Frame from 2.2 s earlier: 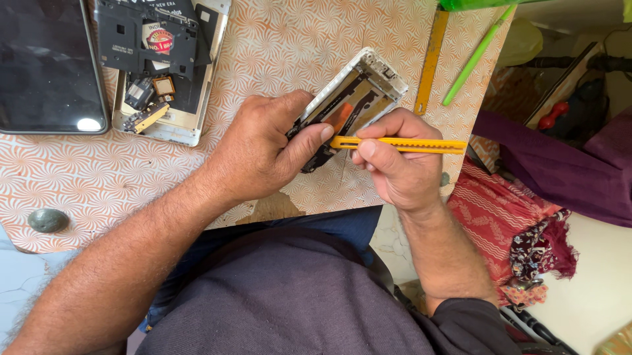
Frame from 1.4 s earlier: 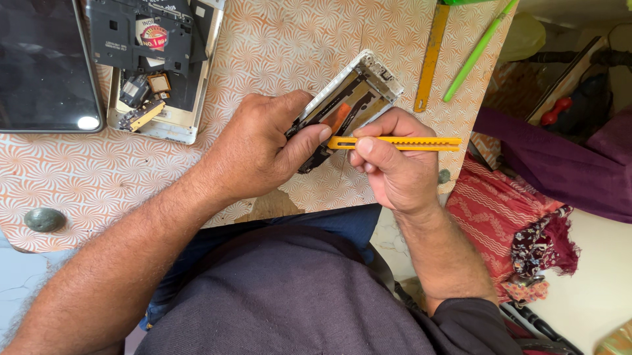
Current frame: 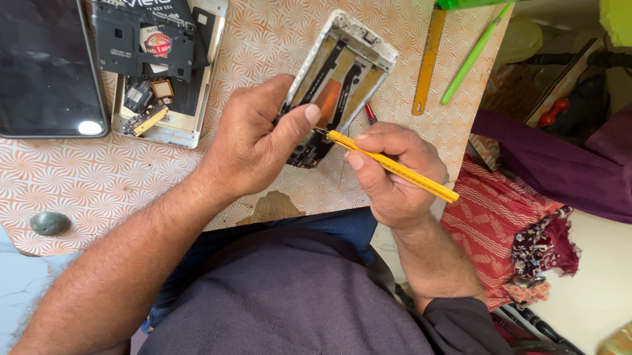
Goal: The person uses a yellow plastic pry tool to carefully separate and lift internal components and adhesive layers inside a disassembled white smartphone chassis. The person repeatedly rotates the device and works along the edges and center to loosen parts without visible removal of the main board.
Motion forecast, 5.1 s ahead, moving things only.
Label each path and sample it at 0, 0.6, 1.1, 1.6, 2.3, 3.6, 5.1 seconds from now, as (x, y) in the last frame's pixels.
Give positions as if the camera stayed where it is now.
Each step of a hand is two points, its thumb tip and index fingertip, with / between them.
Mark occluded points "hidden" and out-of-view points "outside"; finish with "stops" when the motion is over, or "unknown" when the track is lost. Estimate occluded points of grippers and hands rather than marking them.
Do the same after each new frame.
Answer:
white smartphone chassis: (334, 89) (339, 94) (345, 102) (352, 108) (361, 119) (306, 63) (300, 50)
yellow utility knife: (390, 166) (398, 154) (398, 142) (397, 149) (400, 154) (373, 156) (401, 122)
left hand: (317, 110)/(304, 113) (318, 114)/(309, 120) (324, 123)/(307, 127) (328, 130)/(302, 134) (332, 142)/(324, 133) (289, 93)/(302, 76) (293, 95)/(301, 70)
right hand: (354, 154)/(367, 142) (368, 153)/(371, 138) (376, 144)/(374, 134) (371, 158)/(372, 144) (374, 171)/(376, 152) (307, 165)/(361, 125) (354, 116)/(382, 94)

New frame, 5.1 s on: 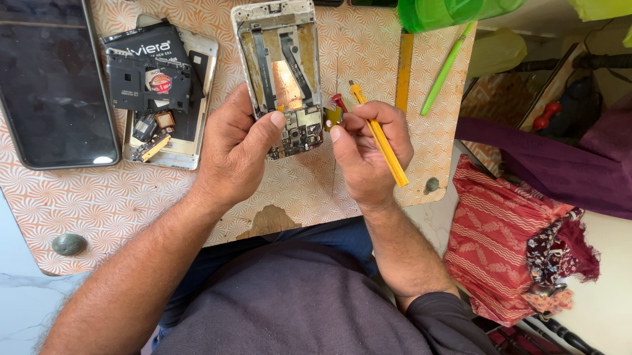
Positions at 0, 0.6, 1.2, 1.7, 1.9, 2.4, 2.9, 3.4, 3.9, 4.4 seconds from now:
white smartphone chassis: (282, 79) (274, 77) (274, 80) (290, 89) (298, 98) (307, 105) (312, 110) (318, 102) (294, 101) (295, 103)
yellow utility knife: (379, 134) (391, 131) (373, 179) (384, 175) (384, 166) (386, 158) (372, 158) stops
small gold metal piece: (333, 117) (339, 115) (329, 165) (316, 173) stops
left hand: (279, 117)/(286, 95) (271, 114)/(280, 90) (265, 107)/(273, 87) (271, 116)/(286, 95) (276, 120)/(295, 94) (283, 128)/(302, 100) (288, 133)/(307, 103) (295, 136)/(310, 108) (279, 116)/(285, 108) (274, 124)/(284, 93)
right hand: (337, 132)/(361, 110) (347, 125)/(373, 105) (335, 171)/(354, 157) (365, 162)/(373, 156) (373, 160)/(373, 150) (375, 155)/(372, 143) (360, 182)/(367, 163) (322, 157)/(328, 151) (379, 156)/(381, 147) (333, 181)/(333, 170)

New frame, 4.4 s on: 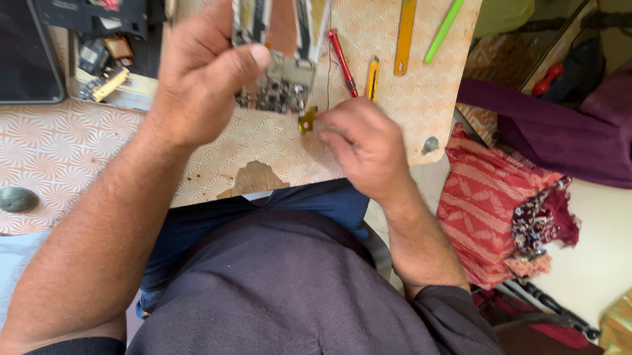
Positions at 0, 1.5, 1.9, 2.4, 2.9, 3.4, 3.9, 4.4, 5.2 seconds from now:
white smartphone chassis: (280, 34) (359, 82) (358, 83) (358, 104) (354, 118) (349, 120) (353, 96) (311, 84) (300, 107)
left hand: (254, 59)/(267, 21) (287, 84)/(308, 26) (285, 86)/(310, 29) (280, 89)/(314, 40) (284, 93)/(318, 44) (282, 94)/(317, 43) (281, 89)/(308, 33) (291, 141)/outside (283, 156)/(321, 39)
right hand: (325, 136)/(325, 122) (389, 123)/(406, 84) (387, 126)/(404, 86) (373, 173)/(406, 108) (354, 193)/(407, 136) (351, 182)/(393, 145) (375, 151)/(417, 81) (348, 146)/(357, 76) (345, 114)/(350, 101)

